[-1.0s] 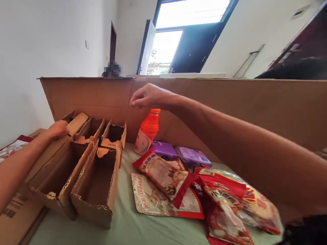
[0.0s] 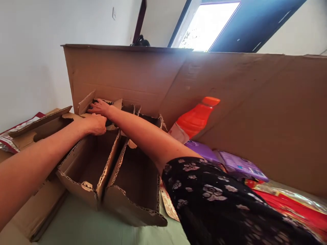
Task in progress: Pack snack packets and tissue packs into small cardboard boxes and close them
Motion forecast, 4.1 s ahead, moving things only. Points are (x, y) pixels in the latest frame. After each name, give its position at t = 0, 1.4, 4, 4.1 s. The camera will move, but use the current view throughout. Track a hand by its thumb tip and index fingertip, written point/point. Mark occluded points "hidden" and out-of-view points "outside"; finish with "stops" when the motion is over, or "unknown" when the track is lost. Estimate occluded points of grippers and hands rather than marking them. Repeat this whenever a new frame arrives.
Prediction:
small cardboard box with torn flaps: (135, 184) (135, 184) outside outside
small open cardboard box: (88, 167) (138, 158) stops
purple tissue pack: (243, 167) outside outside outside
left hand: (106, 133)/(104, 126) outside outside outside
right hand: (94, 116)/(89, 114) outside unknown

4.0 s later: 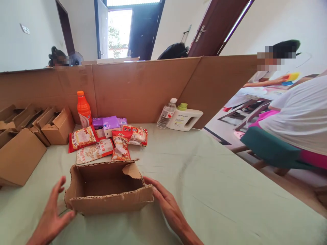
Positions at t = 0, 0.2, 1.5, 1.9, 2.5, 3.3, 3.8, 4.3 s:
small cardboard box with torn flaps: (108, 189) (106, 189) hidden (106, 185) (103, 171) (106, 166) (102, 165) (104, 163)
large red and clear rice cracker packet: (135, 135) (135, 135) (134, 135) (165, 146) (150, 144) stops
left hand: (69, 206)/(60, 180) (87, 211)/(82, 189) unknown
right hand: (150, 189)/(141, 179) (143, 193)/(131, 184) (142, 133)/(142, 135) (177, 149)/(182, 151) (140, 175)/(133, 176) (133, 165)/(138, 170) (136, 158)/(135, 158) (134, 175)/(128, 171)

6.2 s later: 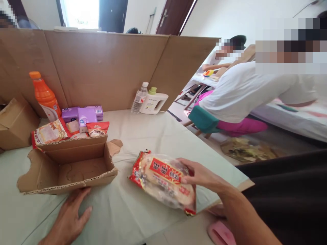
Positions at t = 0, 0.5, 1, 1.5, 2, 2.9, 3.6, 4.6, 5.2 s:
large red and clear rice cracker packet: (165, 181) (112, 216) (78, 234) (81, 240) outside (80, 237) outside outside outside
left hand: (88, 205)/(91, 191) (85, 232)/(84, 183) (62, 230)/(62, 205) outside/(53, 218) outside/(53, 244) (24, 238)/(34, 214) unknown
right hand: (176, 177)/(168, 167) (134, 229)/(125, 199) (105, 218)/(103, 189) (109, 236)/(107, 203) (113, 244)/(107, 199) (117, 213)/(116, 204) outside/(107, 241) outside outside

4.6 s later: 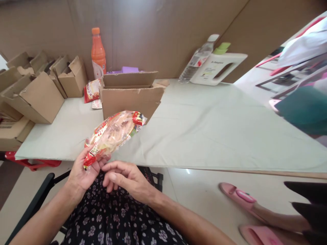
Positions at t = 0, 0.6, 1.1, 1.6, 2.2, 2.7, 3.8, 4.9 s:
small cardboard box with torn flaps: (130, 95) (130, 95) (130, 95) (130, 95) (130, 95) (128, 106) (127, 100) (126, 97)
large red and clear rice cracker packet: (113, 136) (103, 133) (108, 136) (109, 144) (187, 86) (143, 62) (117, 94) (124, 84)
left hand: (97, 141)/(101, 138) (98, 147)/(82, 136) (95, 148)/(91, 136) (97, 153)/(86, 138) (77, 86)/(85, 67) (105, 101)/(110, 101) (103, 104)/(109, 102) (107, 92)/(103, 78)
right hand: (108, 175)/(99, 164) (111, 158)/(111, 168) (113, 160)/(109, 165) (135, 172)/(131, 164) (205, 87)/(195, 66) (157, 53)/(184, 48) (128, 91)/(116, 91) (155, 79)/(157, 57)

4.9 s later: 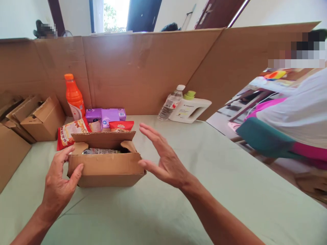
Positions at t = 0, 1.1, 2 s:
small cardboard box with torn flaps: (106, 162) (169, 181) (230, 128)
left hand: (79, 163)/(73, 147) (138, 179)/(156, 174) (216, 140)/(220, 130)
right hand: (139, 158)/(137, 127) (215, 209)/(203, 181) (237, 131)/(242, 127)

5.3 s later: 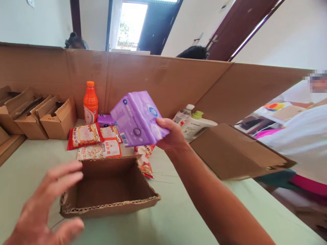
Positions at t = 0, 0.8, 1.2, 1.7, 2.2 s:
small open cardboard box: (110, 187) (110, 187) (113, 190) (108, 191) (110, 194)
purple tissue pack: (139, 119) (120, 170) (107, 190) (98, 193) (103, 193)
left hand: (79, 208)/(81, 174) (83, 213)/(60, 172) (77, 219)/(86, 218) (77, 223)/(89, 224) (76, 227)/(90, 223)
right hand: (150, 121)/(134, 121) (133, 188)/(117, 146) (123, 197)/(109, 179) (116, 188)/(98, 177) (120, 192)/(108, 182)

